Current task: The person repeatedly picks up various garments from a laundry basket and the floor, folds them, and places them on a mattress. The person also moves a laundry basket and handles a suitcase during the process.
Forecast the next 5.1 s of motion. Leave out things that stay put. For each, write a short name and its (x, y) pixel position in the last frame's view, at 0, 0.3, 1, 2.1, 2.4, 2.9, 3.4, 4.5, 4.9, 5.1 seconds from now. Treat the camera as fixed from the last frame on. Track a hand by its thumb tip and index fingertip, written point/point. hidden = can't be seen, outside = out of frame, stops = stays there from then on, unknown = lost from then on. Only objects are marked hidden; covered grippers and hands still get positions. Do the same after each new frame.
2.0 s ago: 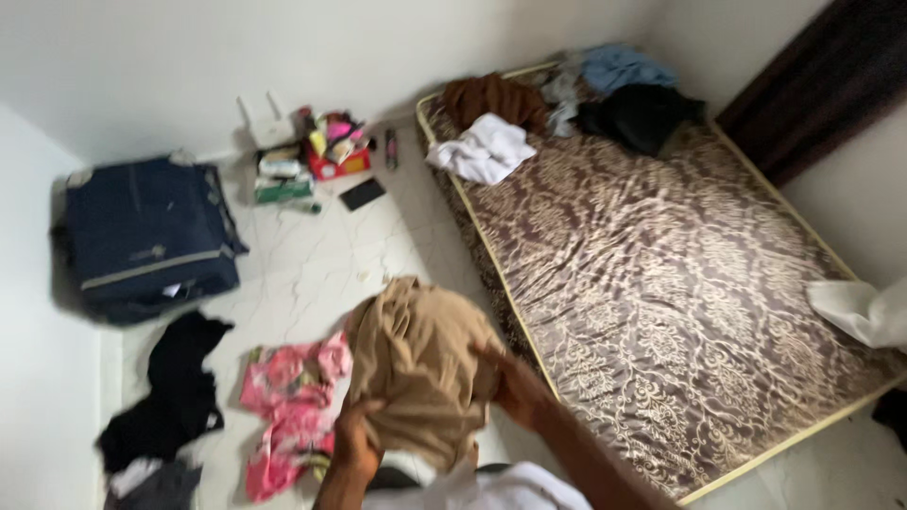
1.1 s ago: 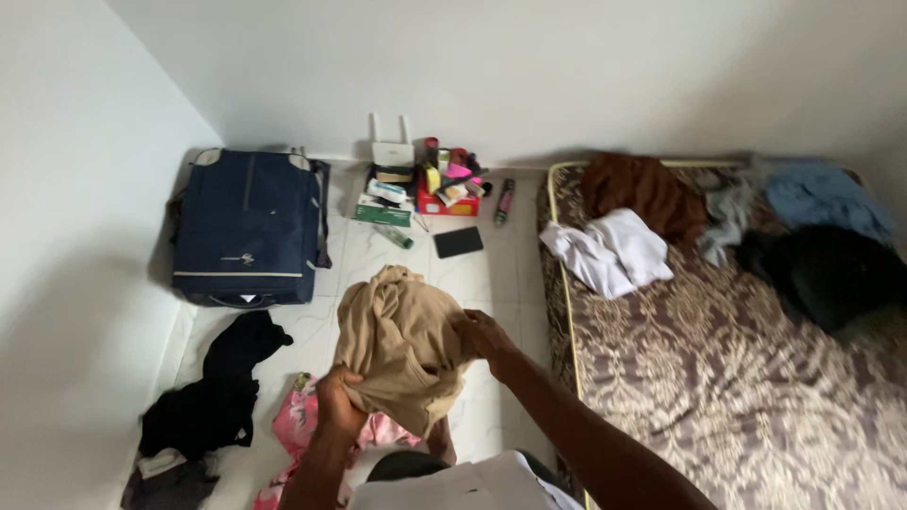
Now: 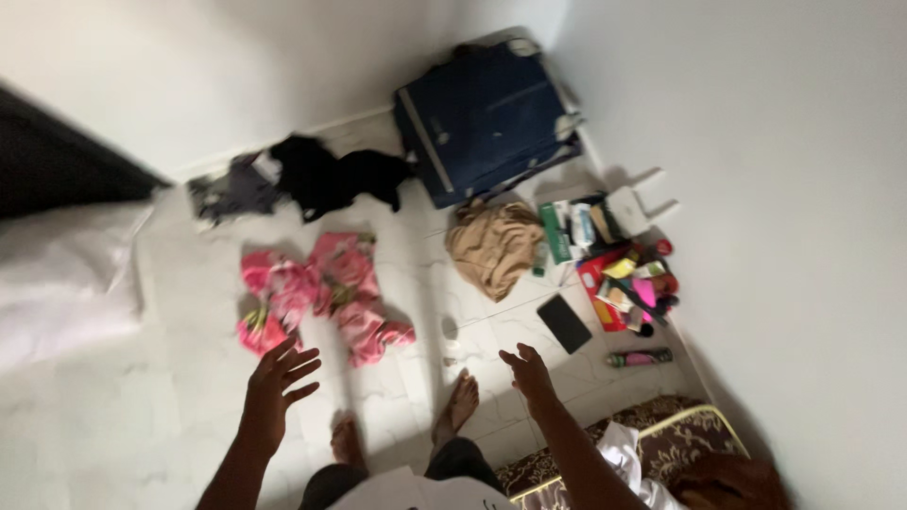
left hand: (284, 360)/(295, 345) (216, 398)/(230, 377) outside outside outside outside outside outside outside outside
right hand: (501, 356)/(518, 349) (417, 352)/(433, 327) outside/(25, 335) outside outside outside outside outside outside outside

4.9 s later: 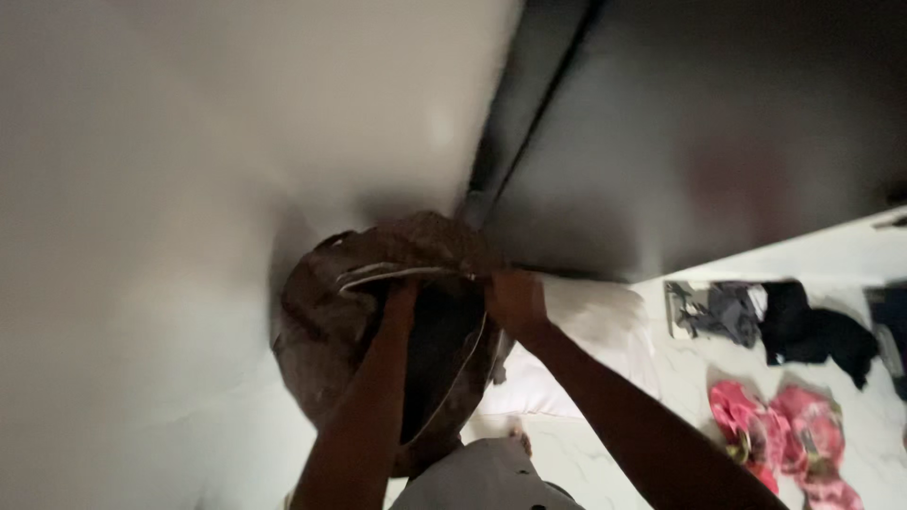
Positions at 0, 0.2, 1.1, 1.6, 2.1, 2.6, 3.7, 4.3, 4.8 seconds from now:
brown checkered duffel bag: (390, 333) (411, 381) outside outside outside outside hidden hidden hidden
left hand: (432, 298)/(410, 274) (475, 347)/(456, 313) outside/(828, 462) outside outside outside unknown
right hand: (492, 293)/(500, 297) (565, 375)/(562, 355) outside outside outside outside unknown

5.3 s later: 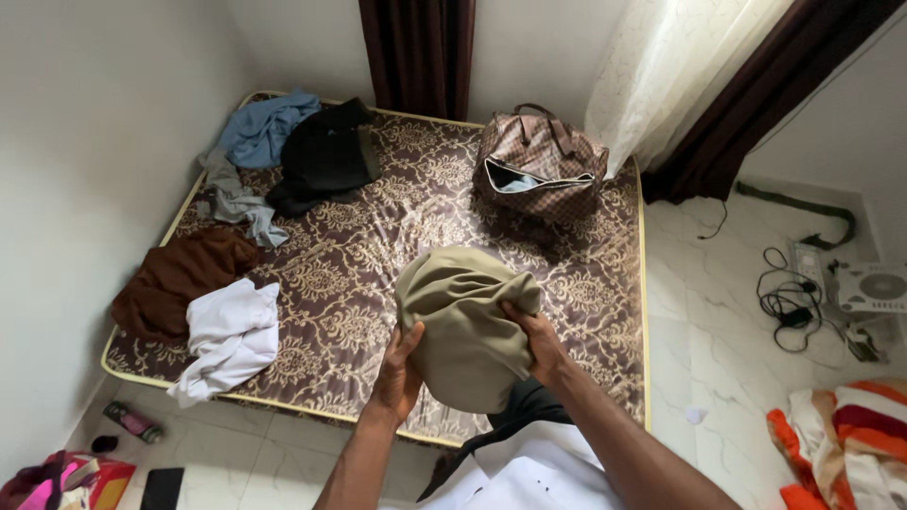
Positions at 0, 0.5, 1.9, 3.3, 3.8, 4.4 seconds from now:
olive green garment: (465, 326) (485, 255) (428, 139) (421, 75) (421, 75) hidden
left hand: (418, 328)/(426, 306) (475, 199)/(470, 194) (391, 50)/(399, 72) (333, 46)/(315, 68) (356, 107)/(343, 134) (451, 226)/(441, 260)
right hand: (507, 303)/(495, 298) (533, 191)/(520, 196) (440, 45)/(435, 59) outside (315, 3)/(307, 21) (314, 151)/(306, 173)

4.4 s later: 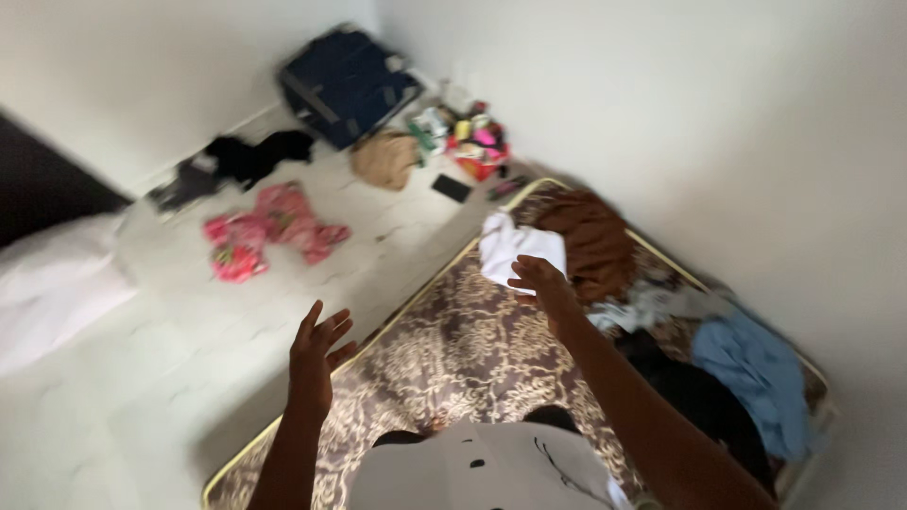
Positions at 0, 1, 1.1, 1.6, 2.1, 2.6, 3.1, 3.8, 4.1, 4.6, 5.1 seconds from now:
left hand: (327, 324)/(320, 303) (84, 287)/(79, 285) (64, 268)/(57, 267) outside outside outside outside outside outside outside outside
right hand: (522, 267)/(520, 263) (247, 162)/(255, 168) (219, 139)/(228, 146) (84, 125)/(91, 132) outside outside outside outside outside outside outside

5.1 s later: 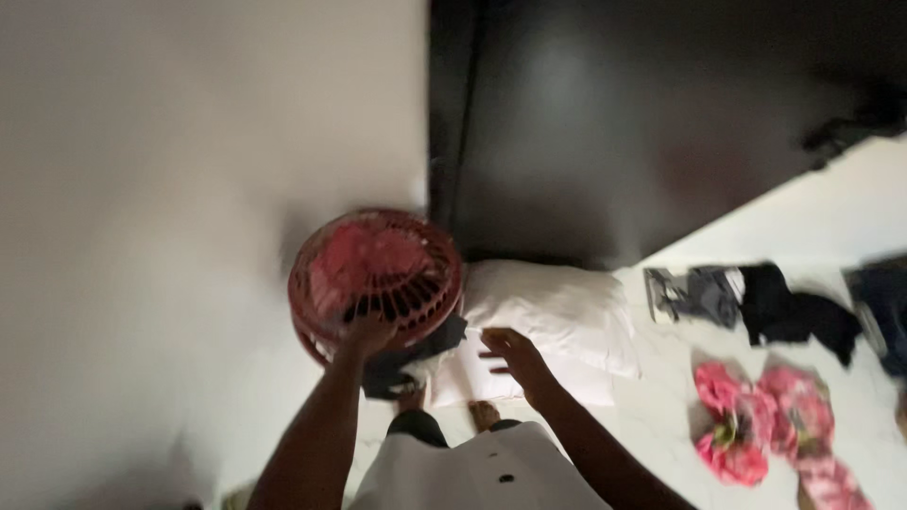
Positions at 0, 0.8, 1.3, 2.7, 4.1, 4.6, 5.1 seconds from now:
round red laundry basket lid: (377, 276) (533, 356) (666, 403) outside outside outside outside
left hand: (400, 316)/(386, 314) (545, 368)/(526, 354) (636, 293)/(639, 313) outside outside outside outside
right hand: (489, 335)/(482, 331) (587, 468)/(572, 458) outside outside outside outside outside

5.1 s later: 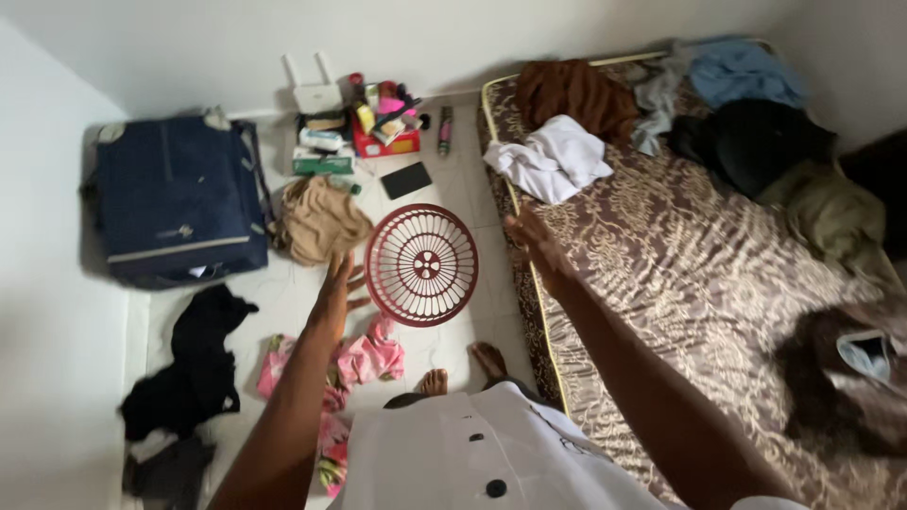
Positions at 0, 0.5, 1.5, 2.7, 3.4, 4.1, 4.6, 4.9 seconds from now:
left hand: (349, 254)/(337, 251) (324, 292)/(316, 284) outside outside outside unknown
right hand: (509, 221)/(523, 202) (500, 167)/(492, 148) (326, 422)/(293, 392) outside outside outside outside outside

